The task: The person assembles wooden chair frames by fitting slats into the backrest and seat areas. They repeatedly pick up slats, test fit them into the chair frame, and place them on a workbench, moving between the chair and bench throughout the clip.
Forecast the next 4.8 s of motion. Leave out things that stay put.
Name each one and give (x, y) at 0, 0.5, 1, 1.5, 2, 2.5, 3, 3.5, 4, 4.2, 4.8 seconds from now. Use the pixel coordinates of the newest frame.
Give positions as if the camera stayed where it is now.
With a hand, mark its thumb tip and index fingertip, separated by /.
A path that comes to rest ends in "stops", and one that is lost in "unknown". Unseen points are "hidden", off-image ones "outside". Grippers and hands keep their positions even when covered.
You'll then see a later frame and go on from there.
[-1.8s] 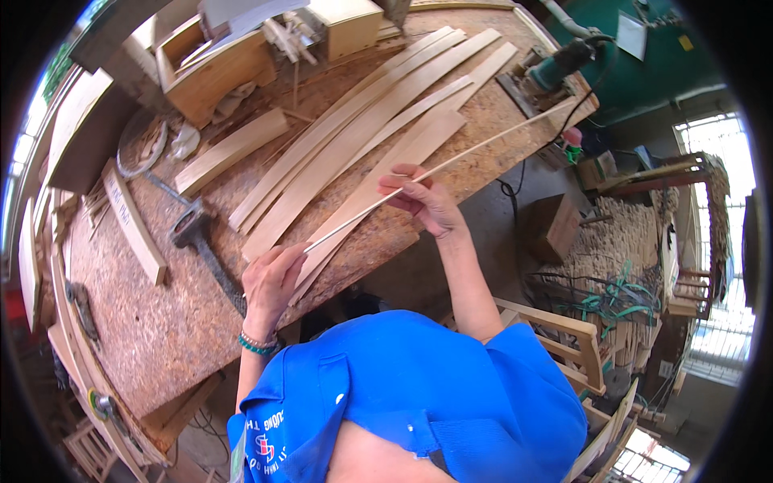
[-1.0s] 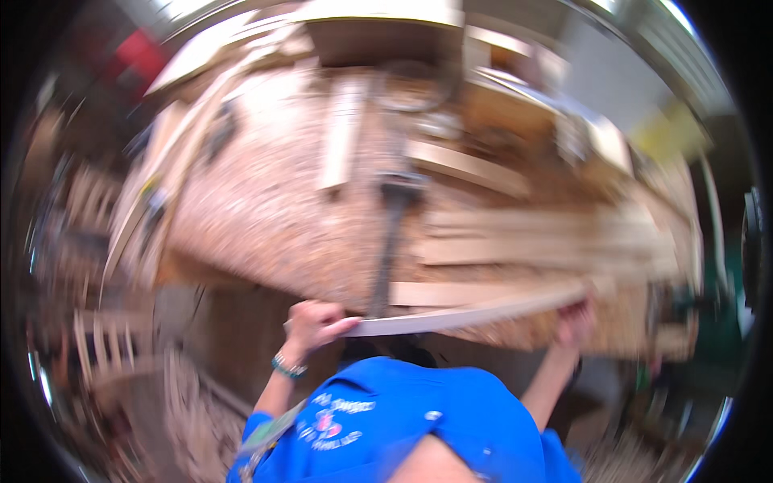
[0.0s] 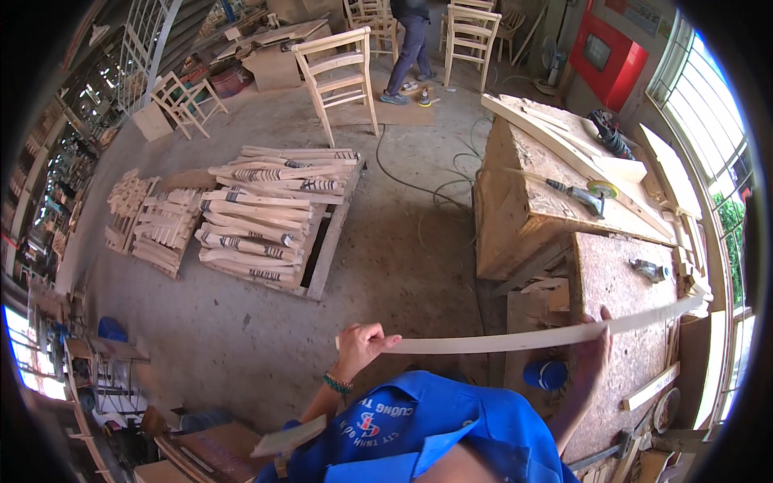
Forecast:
long thin wooden slat: (543, 338) (506, 167) (445, 50) (458, 28) (443, 27) (437, 37) (404, 33) (387, 44) (375, 60) (369, 63) (359, 62)
left hand: (400, 337)/(377, 344) (357, 236)/(353, 235) (315, 177)/(313, 181) (332, 114)/(331, 117) (381, 75)/(380, 78) (395, 53)/(395, 56) (388, 58)/(388, 59) (366, 64)/(357, 67) (365, 64)/(356, 70) (362, 62)/(354, 65) (370, 67)/(364, 68)
right hand: (608, 330)/(603, 312) (525, 151)/(517, 146) (443, 51)/(433, 51) (468, 22)/(458, 25) (445, 30)/(449, 29) (435, 40)/(432, 35) (407, 36)/(398, 35) (388, 47)/(384, 49) (378, 61)/(374, 60) (372, 60)/(370, 59) (367, 59)/(366, 58)

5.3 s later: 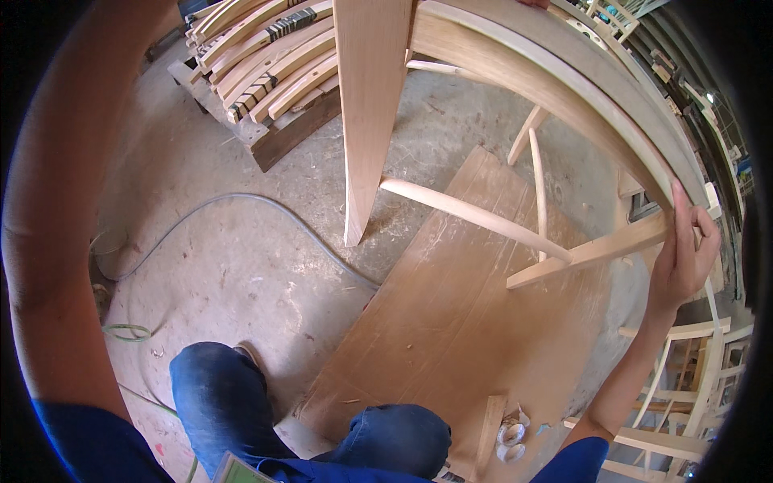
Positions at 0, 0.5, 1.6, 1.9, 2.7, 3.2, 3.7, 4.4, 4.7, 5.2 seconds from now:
long thin wooden slat: (646, 155) (653, 160) (668, 210) (669, 192) (654, 156) (654, 158) (658, 158) (693, 187) (650, 152) (647, 145)
left hand: (516, 77)/(530, 41) (498, 73)/(538, 29) (605, 93)/(551, 45) (599, 69)/(539, 20) (543, 150)/(554, 75) (538, 136)/(553, 76) (548, 131)/(554, 87) (644, 151)/(623, 88) (539, 75)/(513, 56) (500, 13)/(520, 18)
right hand: (676, 215)/(677, 186) (679, 221)/(677, 188) (685, 274)/(685, 247) (679, 229)/(678, 199) (680, 209)/(679, 175) (684, 212)/(680, 173) (676, 196)/(676, 165) (688, 196)/(694, 182) (687, 196)/(685, 173) (690, 206)/(689, 180)

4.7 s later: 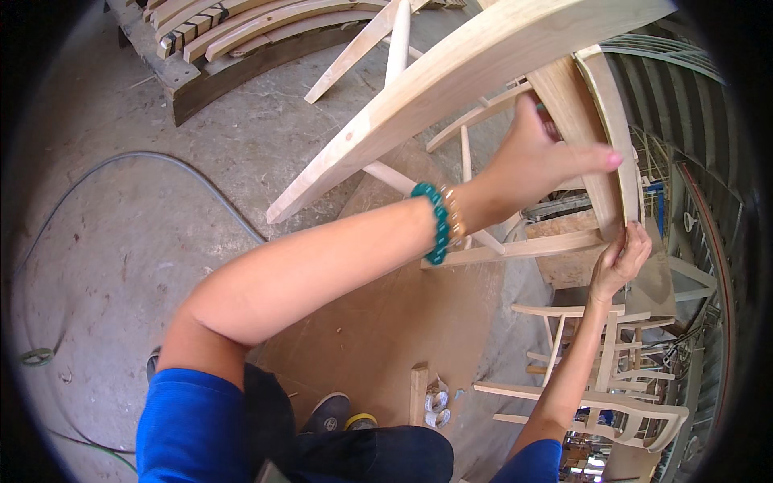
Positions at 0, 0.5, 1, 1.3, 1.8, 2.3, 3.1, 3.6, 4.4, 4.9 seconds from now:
long thin wooden slat: (622, 205) (624, 202) (623, 206) (623, 204) (624, 205) (626, 217) (606, 278) (563, 339) (572, 319) (597, 243)
left hand: (608, 154)/(568, 109) (617, 109)/(606, 102) (614, 112)/(599, 98) (614, 109)/(600, 99) (611, 110)/(594, 100) (583, 100)/(571, 93) (527, 100)/(523, 95) (464, 274)/(464, 251) (447, 225)/(468, 220) (518, 158)/(513, 109)
right hand: (624, 228)/(630, 216) (624, 235)/(631, 221) (626, 233)/(630, 221) (628, 232)/(633, 221) (626, 230)/(632, 220) (620, 233)/(627, 223) (602, 321)/(618, 305) (623, 394)/(628, 377) (579, 349)/(587, 340) (604, 288)/(614, 266)

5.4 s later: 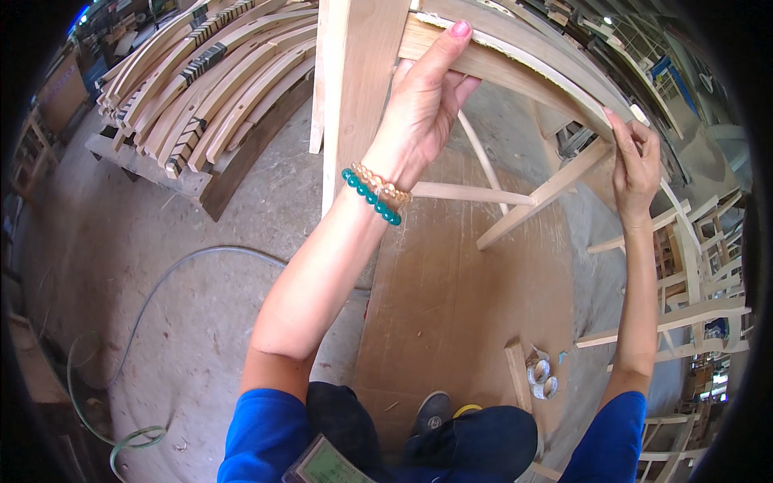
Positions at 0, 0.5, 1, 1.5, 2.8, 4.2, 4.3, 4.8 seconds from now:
long thin wooden slat: (592, 106) (582, 93) (585, 94) (592, 96) (563, 77) (561, 77) (556, 79) (539, 74)
left hand: (464, 24)/(465, 20) (455, 26)/(455, 19) (452, 31)/(444, 17) (438, 27)/(439, 24) (454, 29)/(453, 24) (444, 27)/(444, 21) (456, 32)/(452, 22) (457, 24)/(468, 14)
right hand: (622, 139)/(608, 110) (598, 111)/(601, 103) (597, 109)/(600, 102) (580, 93)/(593, 92) (499, 18)/(497, 15) (495, 62)/(472, 9) (498, 57)/(474, 10) (503, 46)/(484, 3)

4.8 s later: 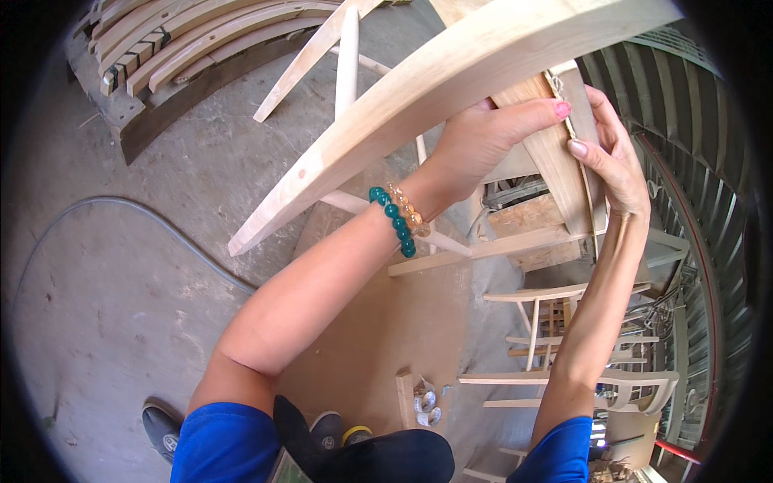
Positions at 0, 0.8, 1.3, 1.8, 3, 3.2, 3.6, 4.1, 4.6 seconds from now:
long thin wooden slat: (586, 187) (587, 189) (588, 188) (587, 189) (289, 356) (276, 350) (239, 330) (63, 113) hidden
left hand: (565, 110)/(565, 98) (564, 112)/(560, 100) (571, 112)/(543, 88) (556, 130)/(551, 77) (183, 417)/(199, 434) (181, 414)/(200, 434) (169, 436)/(169, 428) unknown
right hand: (571, 144)/(564, 87) (565, 200)/(600, 170) (585, 203)/(590, 191) (588, 202)/(596, 190) (219, 333)/(232, 351) (221, 325)/(239, 347) (194, 337)/(215, 326) unknown

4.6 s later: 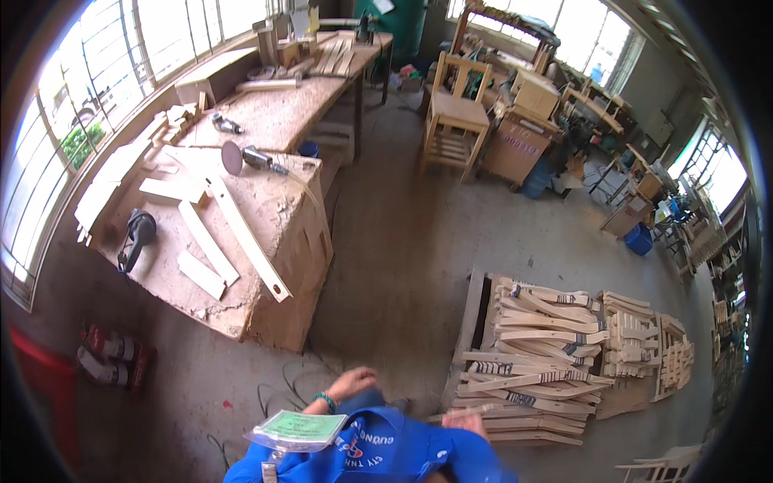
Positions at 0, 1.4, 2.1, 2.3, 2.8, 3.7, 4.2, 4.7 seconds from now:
long thin wooden slat: (471, 412) (397, 72) (379, 57) (369, 55) (356, 49) (351, 52) stops
pale flat wooden slat: (329, 56) (329, 56) (332, 51) (333, 47) (335, 44) (336, 40) stops
left hand: (373, 381)/(374, 376) (338, 91)/(336, 91) (321, 74)/(318, 74) (320, 70)/(319, 69) (325, 68)/(324, 70) (328, 63)/(323, 63) (325, 70)/(322, 67) (330, 69)/(328, 69)
right hand: (465, 409)/(454, 413) (422, 96)/(422, 101) (398, 76)/(396, 80) (385, 68)/(383, 71) (366, 58)/(364, 60) (356, 60)/(354, 61) stops

